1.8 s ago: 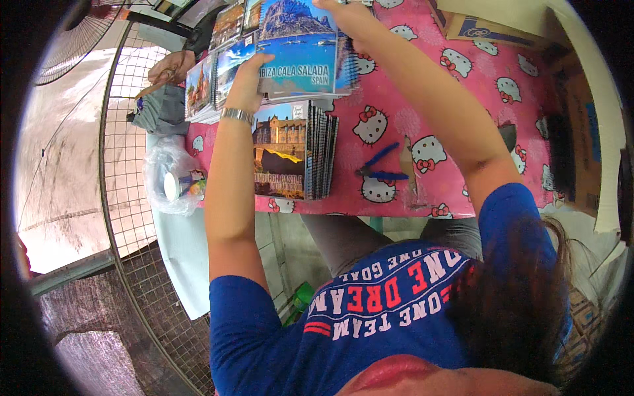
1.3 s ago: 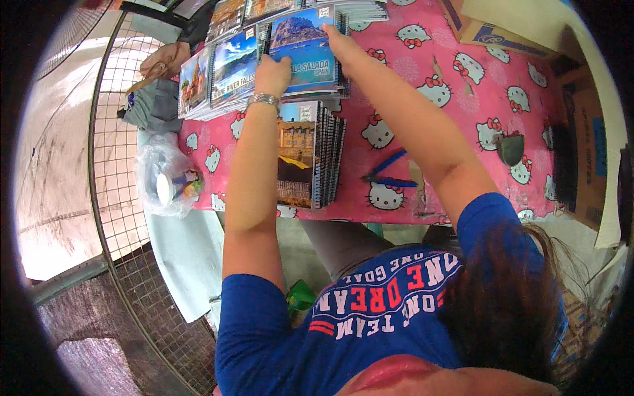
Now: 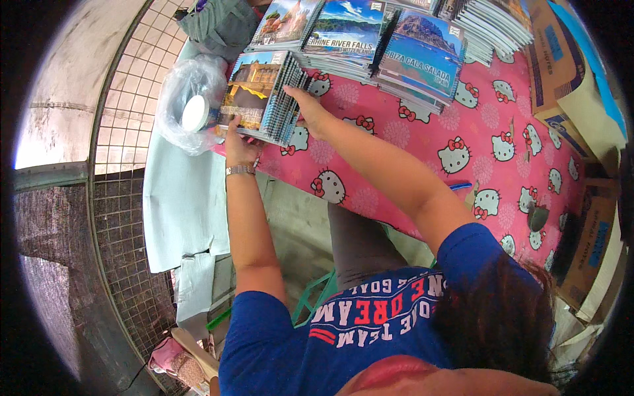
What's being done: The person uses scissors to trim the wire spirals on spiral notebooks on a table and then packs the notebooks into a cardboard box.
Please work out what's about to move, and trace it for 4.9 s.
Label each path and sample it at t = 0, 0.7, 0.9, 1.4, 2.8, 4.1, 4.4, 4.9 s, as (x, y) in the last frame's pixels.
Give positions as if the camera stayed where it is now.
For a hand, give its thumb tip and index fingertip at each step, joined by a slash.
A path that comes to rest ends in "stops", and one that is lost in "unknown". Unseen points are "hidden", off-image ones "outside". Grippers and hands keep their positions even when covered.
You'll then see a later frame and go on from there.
large open cardboard box: (594, 243) (594, 243) (594, 243) (594, 243) (594, 243) (602, 258) (606, 263) (611, 269)
left hand: (238, 115)/(249, 115) (235, 105)/(247, 109) (229, 106)/(218, 112) (378, 137)/(377, 124) (465, 234)/(475, 219) unknown
right hand: (286, 88)/(283, 92) (378, 224)/(372, 205) (451, 237)/(464, 213) (449, 229)/(463, 206) (599, 208)/(592, 209) (602, 206)/(597, 203) (599, 210)/(598, 202) (607, 202)/(598, 203)

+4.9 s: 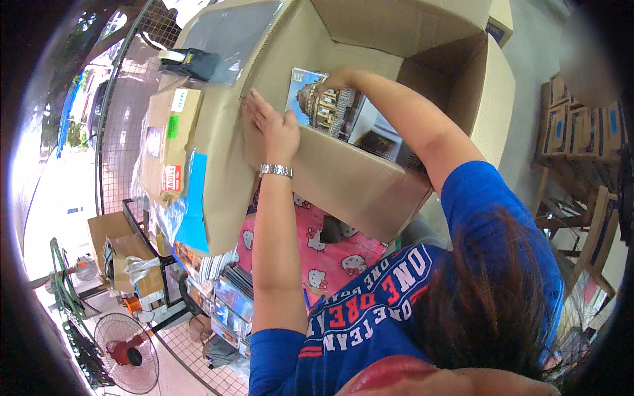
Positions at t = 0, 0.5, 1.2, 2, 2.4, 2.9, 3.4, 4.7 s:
domed-building cover notebooks: (323, 104) (298, 78) (218, 180) (330, 294) (333, 290) (334, 301) (333, 310) (329, 296)
domed-building cover notebooks: hidden hidden hidden hidden (361, 100) hidden hidden (330, 71)
large open cardboard box: (376, 119) (377, 164) stops
left hand: (291, 109)/(250, 92) (295, 159)/(289, 143) (226, 190)/(221, 173) (332, 313)/(320, 289) (329, 298)/(323, 275) (332, 309)/(323, 291) (334, 315)/(327, 294) (316, 286)/(309, 267)
right hand: (313, 98)/(327, 92) (300, 65)/(326, 47) (227, 150)/(249, 120) (354, 86)/(362, 87) (353, 82)/(361, 82) (385, 87)/(392, 84) (393, 87)/(400, 83) (300, 63)/(297, 38)

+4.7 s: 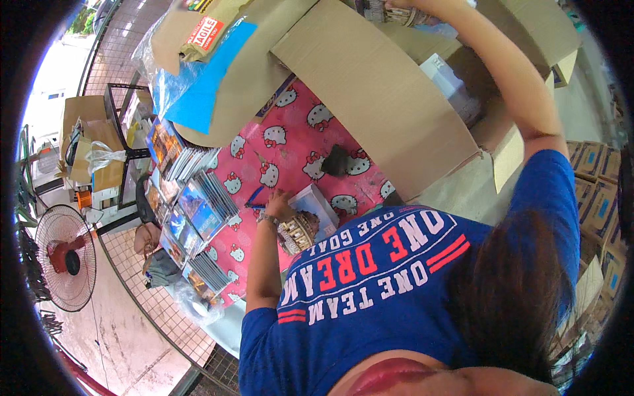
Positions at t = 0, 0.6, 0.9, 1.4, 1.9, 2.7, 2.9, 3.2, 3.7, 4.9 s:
domed-building cover notebooks: (401, 12) (283, 190) (282, 228) (292, 225) stops
Svartifoss waterfall notebooks: (448, 84) hidden hidden hidden (441, 84) (442, 88) (445, 88) (440, 89) (444, 89) (327, 122)
left hand: (288, 216)/(286, 194) (264, 204)/(256, 174) (268, 241)/(275, 227) (272, 241)/(276, 235) (235, 243)/(233, 237) (246, 232)/(242, 224) (248, 232)/(244, 224) (249, 231)/(247, 223) (251, 229)/(250, 221) (315, 142)/(296, 120)
right hand: outside (269, 169)/(257, 133) (362, 12)/(377, 12) (437, 78)/(438, 67) (431, 75)/(432, 71) (447, 68)/(437, 63) (447, 69)/(437, 62) (443, 69)/(436, 63) (428, 80)/(431, 74) (323, 87)/(335, 62)

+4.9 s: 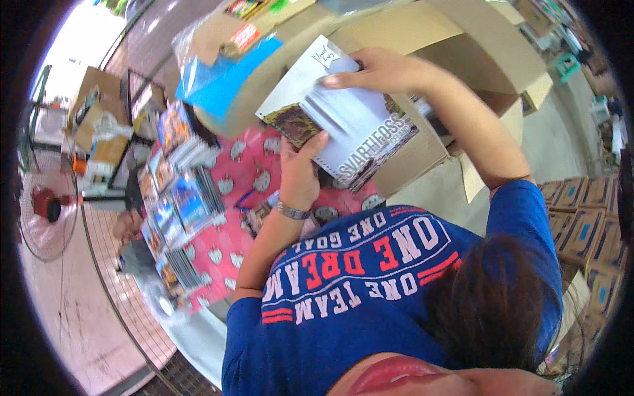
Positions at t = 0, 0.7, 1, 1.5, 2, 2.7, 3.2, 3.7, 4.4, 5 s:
Svartifoss waterfall notebooks: (337, 114) (272, 226) (271, 233) (273, 234) (270, 227) (270, 227) (270, 227) (270, 227) hidden hidden
Svartifoss waterfall notebooks: hidden hidden hidden hidden hidden (453, 81) (316, 229) (281, 258) (250, 228) (265, 238)
left hand: (323, 136)/(309, 118) (276, 233)/(278, 228) (274, 245)/(278, 238) (274, 244)/(285, 242) (251, 277)/(252, 276) (325, 193)/(328, 186) (312, 252)/(298, 215) (258, 276)/(254, 245) (238, 204)/(237, 196) (286, 257)/(277, 236)
right hand: (340, 83)/(351, 74) (432, 102)/(441, 107) (425, 103)/(435, 107) (423, 105)/(436, 107) (427, 115)/(441, 116) (445, 67)/(468, 45) (287, 241)/(301, 169) (248, 255)/(268, 210) (276, 236)/(270, 228) (326, 169)/(325, 167)

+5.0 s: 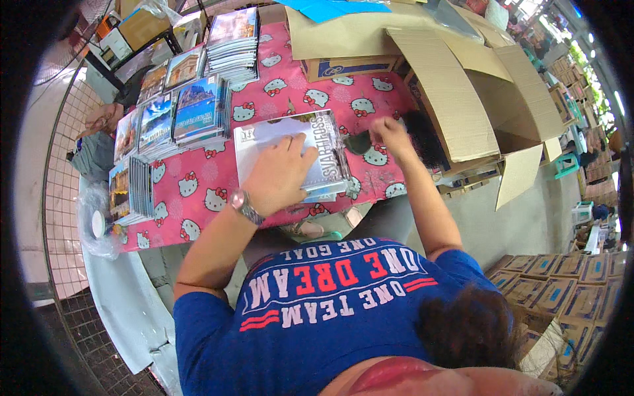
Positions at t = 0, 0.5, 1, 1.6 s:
right hand: (366, 129)/(362, 130) (308, 130)/(307, 123) (293, 137)/(273, 132) (294, 138)/(286, 134)

